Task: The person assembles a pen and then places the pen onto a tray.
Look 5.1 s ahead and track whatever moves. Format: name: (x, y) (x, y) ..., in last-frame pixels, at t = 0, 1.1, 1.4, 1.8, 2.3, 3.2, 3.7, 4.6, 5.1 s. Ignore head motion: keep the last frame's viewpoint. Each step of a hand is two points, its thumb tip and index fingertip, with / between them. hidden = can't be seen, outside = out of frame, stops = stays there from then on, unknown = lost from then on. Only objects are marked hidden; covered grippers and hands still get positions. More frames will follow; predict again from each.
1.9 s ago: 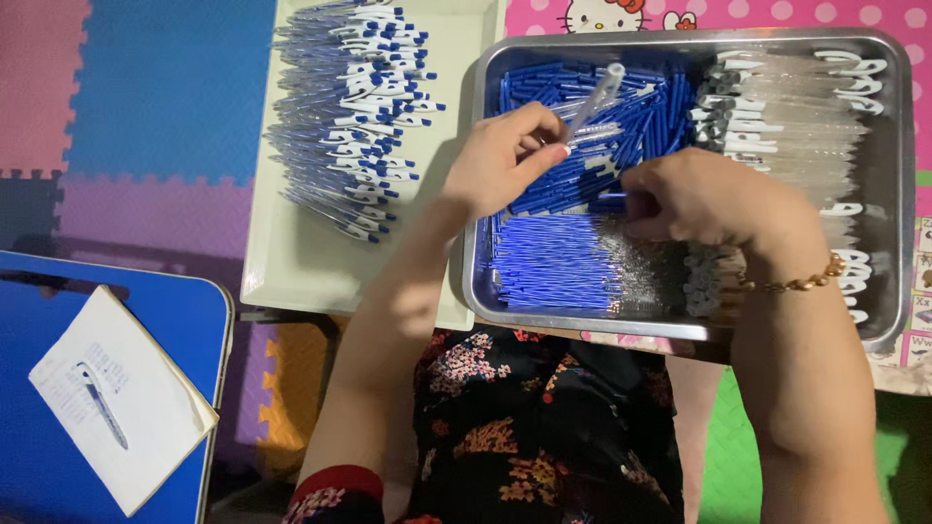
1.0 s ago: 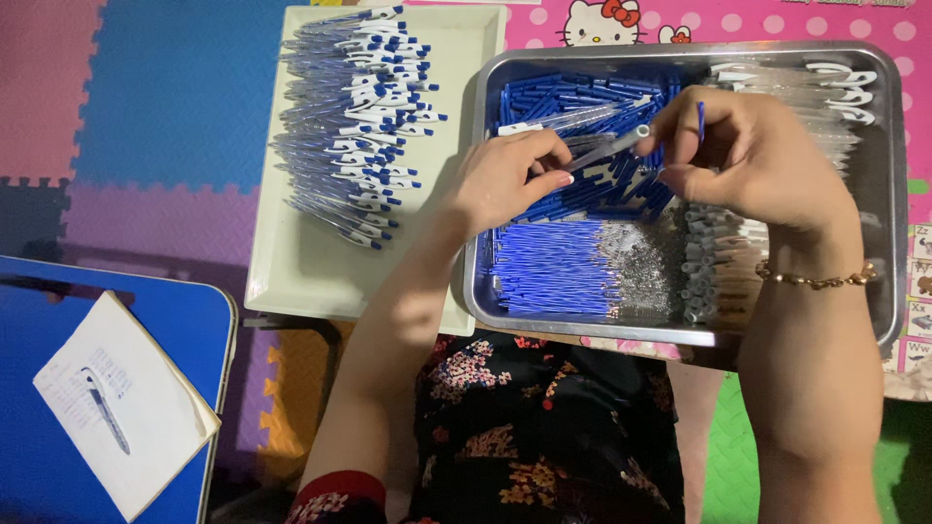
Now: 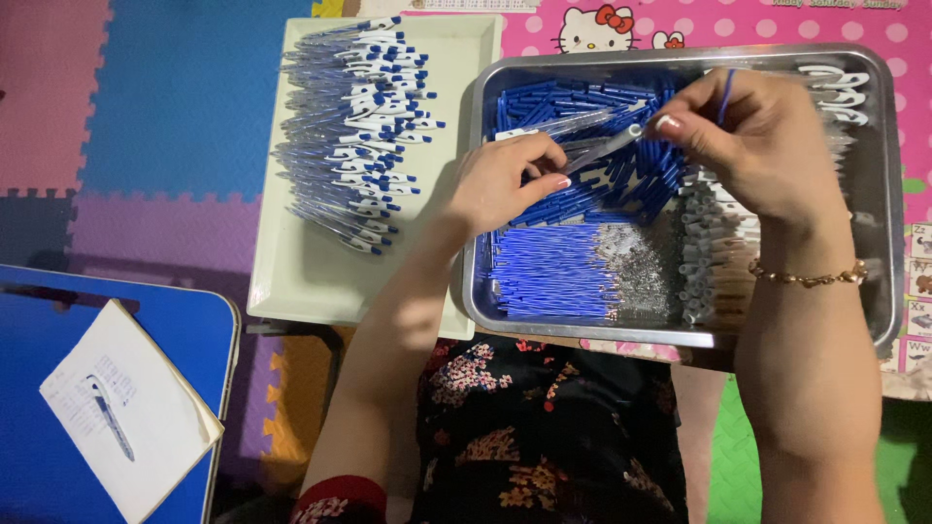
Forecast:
clear pen barrel with white clip: (600, 150) (602, 148) (604, 150) (604, 159) (590, 133) (580, 119) (598, 139) stops
thin blue ink refill: (725, 96) (706, 105) (791, 81) (744, 99) hidden hidden hidden hidden hidden
blue pen plunger: hidden hidden hidden hidden hidden (684, 56) (681, 75) (645, 102) (646, 96)
left hand: (565, 178)/(562, 172) (563, 178)/(564, 172) (564, 179)/(572, 168) (563, 179)/(573, 171) (559, 170)/(568, 162) (556, 165)/(569, 141) (559, 176)/(577, 150) (556, 173)/(576, 146) (555, 170)/(574, 142)
right hand: (657, 118)/(662, 124) (645, 114)/(658, 118) (777, 62)/(685, 57) (781, 66)/(676, 67) (649, 110)/(617, 64) (672, 95)/(698, 38) (655, 86)/(690, 43) (658, 82)/(655, 81) (655, 82)/(664, 90)

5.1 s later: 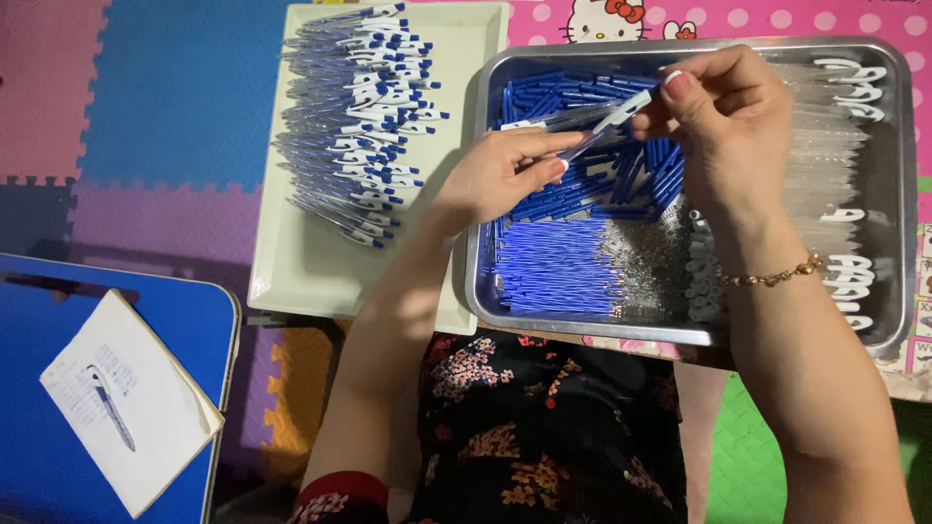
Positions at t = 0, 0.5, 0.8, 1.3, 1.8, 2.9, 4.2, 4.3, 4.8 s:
clear pen barrel with white clip: (603, 128) (601, 135) (599, 140) (600, 133) (599, 133) (599, 135) (599, 133) (602, 131) (475, 94)
blue pen plunger: (658, 89) (648, 100) (647, 108) (649, 99) (650, 97) (648, 100) (650, 97) (653, 94) hidden
left hand: (562, 165)/(582, 136) (562, 165)/(580, 140) (559, 170)/(579, 145) (555, 173)/(576, 147) (553, 172)/(576, 146) (553, 169)/(575, 147) (556, 170)/(577, 144) (555, 168)/(577, 142) (439, 113)/(461, 95)
right hand: (668, 75)/(677, 83) (644, 97)/(651, 106) (647, 103)/(650, 104) (652, 97)/(652, 91) (650, 96)/(645, 89) (651, 89)/(652, 93) (658, 86)/(661, 92) (663, 85)/(666, 87) (657, 80)/(664, 88)

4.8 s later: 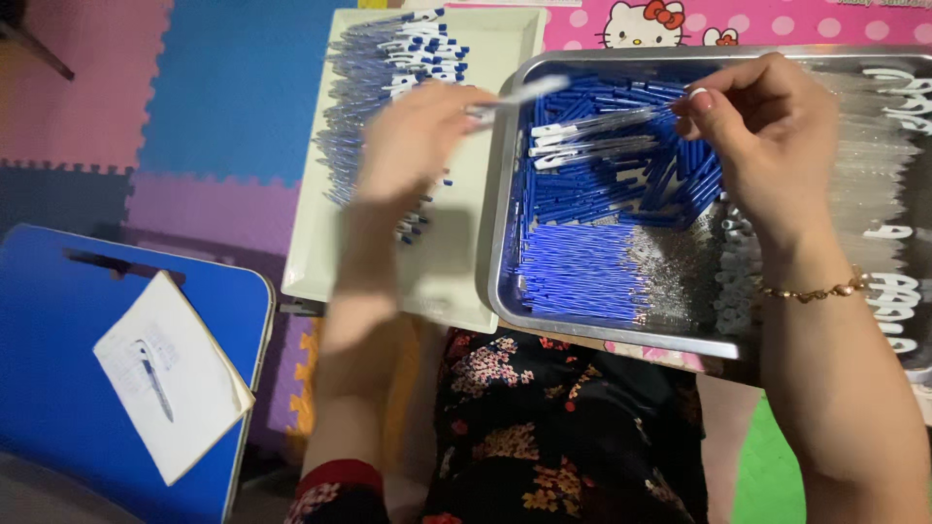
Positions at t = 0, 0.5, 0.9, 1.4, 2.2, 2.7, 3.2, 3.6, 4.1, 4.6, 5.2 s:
clear pen barrel with white clip: (510, 98) (384, 99) hidden hidden hidden hidden hidden hidden hidden hidden hidden
clear pen barrel with white clip: hidden hidden hidden hidden (582, 113) (585, 92) (629, 145) (633, 146) (635, 152) stops
left hand: (473, 115)/(496, 98) (361, 125)/(371, 93) (462, 143)/(476, 120) (580, 181)/(564, 177) (573, 110)/(603, 106) (586, 115)/(593, 95) (624, 165)/(625, 158) (629, 168)/(626, 159) (629, 176)/(623, 163) stops
right hand: (694, 86)/(701, 94) (655, 145)/(658, 135) (641, 224)/(649, 214) (641, 229)/(624, 209) (607, 243)/(611, 237) (631, 256)/(654, 250) (666, 261)/(667, 251) (673, 245)/(658, 234) (688, 225)/(669, 221) (680, 234)/(690, 228) (668, 243)/(660, 241)

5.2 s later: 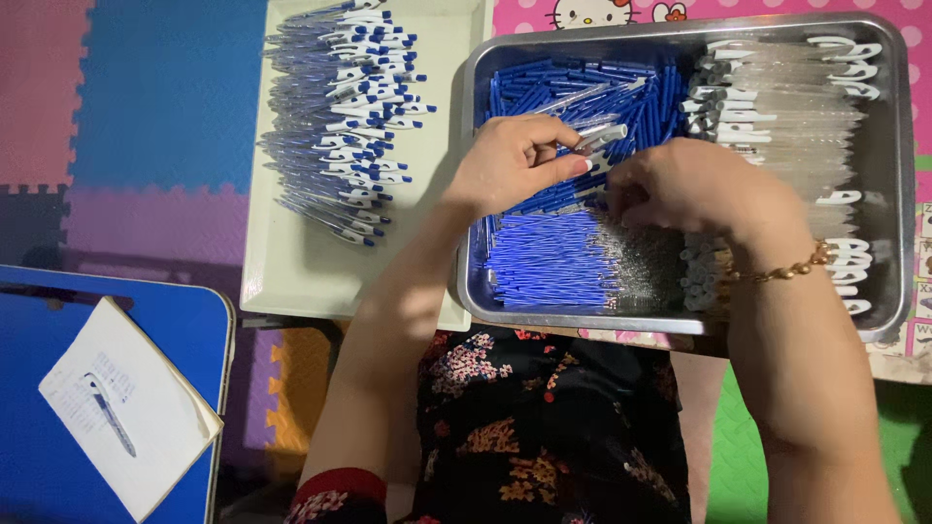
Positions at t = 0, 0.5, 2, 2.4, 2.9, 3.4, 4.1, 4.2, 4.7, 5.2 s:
clear pen barrel with white clip: (591, 140) (588, 134) (583, 133) (556, 96) (556, 89) (576, 124) (577, 126) (578, 124) (586, 139) (587, 141)
thin blue ink refill: hidden hidden hidden hidden (533, 232) (714, 46) (636, 78) hidden hidden hidden
blue pen plunger: hidden hidden hidden hidden hidden hidden hidden (701, 74) (646, 113) (634, 111)
left hand: (586, 163)/(584, 154) (582, 158)/(581, 149) (580, 156)/(580, 146) (557, 121)/(562, 116) (557, 120)/(562, 113) (575, 147)/(566, 144) (577, 150)/(571, 142) (576, 148)/(570, 145) (582, 162)/(579, 151) (584, 163)/(579, 151)
right hand: (630, 225)/(622, 224) (587, 202)/(603, 200) (674, 69)/(641, 29) (558, 202)/(569, 184) (568, 242)/(560, 240) (644, 77)/(666, 71) (629, 94)/(622, 65) (673, 98)/(648, 53) (691, 62)/(638, 33) (664, 76)/(624, 48)

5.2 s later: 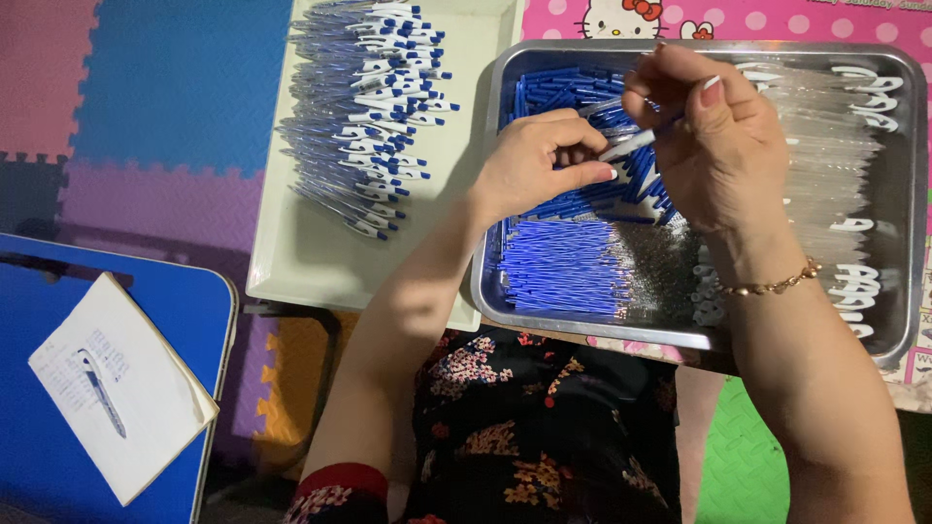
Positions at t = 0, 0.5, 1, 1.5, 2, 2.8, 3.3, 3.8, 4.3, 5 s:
clear pen barrel with white clip: (615, 150) (612, 124) (611, 128) (611, 133) (611, 134) (459, 28) hidden hidden hidden hidden
blue pen plunger: (670, 124) (661, 93) (649, 103) (649, 111) (651, 112) (497, 13) hidden hidden hidden hidden
pile of assembled blue and white pens: (364, 115) (364, 115) (364, 115) (364, 115) (364, 115) (364, 115) (359, 115) (360, 119) (365, 132) (358, 147)
left hand: (609, 172)/(605, 160) (600, 149)/(605, 138) (600, 154)/(609, 139) (600, 159)/(606, 149) (603, 162)/(599, 155) (440, 47)/(453, 20) (369, 83)/(366, 43) (355, 44)/outside (386, 113)/(388, 67) (362, 158)/(361, 105)
right hand: (706, 92)/(664, 61) (682, 82)/(689, 75) (654, 94)/(664, 97) (648, 108)/(651, 103) (648, 110)/(661, 114) (673, 91)/(667, 97) (641, 106)/(649, 116) (632, 116)/(640, 122) (624, 130)/(628, 132) (629, 129)/(638, 131)

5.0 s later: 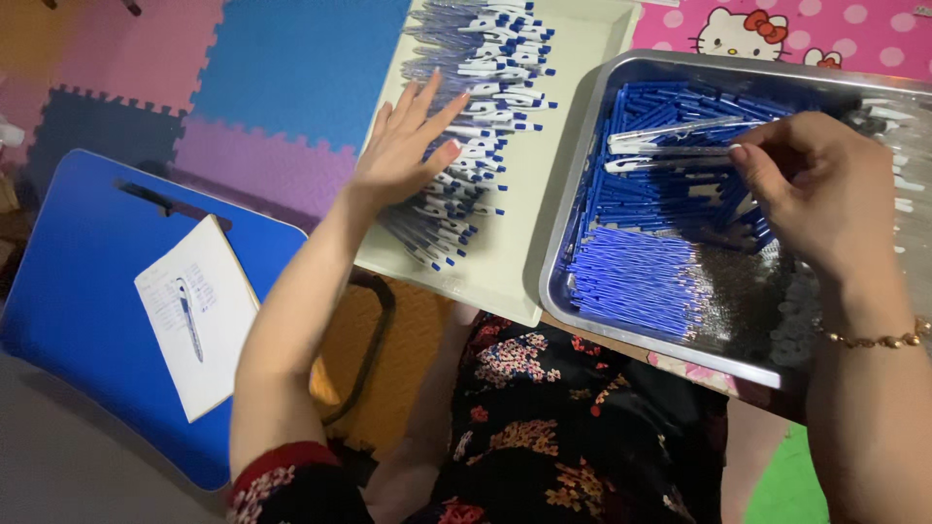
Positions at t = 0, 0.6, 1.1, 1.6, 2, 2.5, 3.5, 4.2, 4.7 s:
left hand: (458, 143)/(465, 93) (542, 106)/(534, 40) (527, 46)/(533, 0) (521, 35)/outside (525, 36)/outside (516, 64)/(512, 15) (585, 107)/(604, 55) (532, 192)/(539, 137) (631, 140)/(644, 130)
right hand: (735, 149)/(744, 153) (730, 153)/(735, 159) (726, 155)/(731, 160) (726, 153)/(735, 159) (721, 157)/(731, 161) (721, 158)/(730, 162) (721, 161)/(731, 163) (716, 166)/(727, 171) (768, 134)/(769, 135)

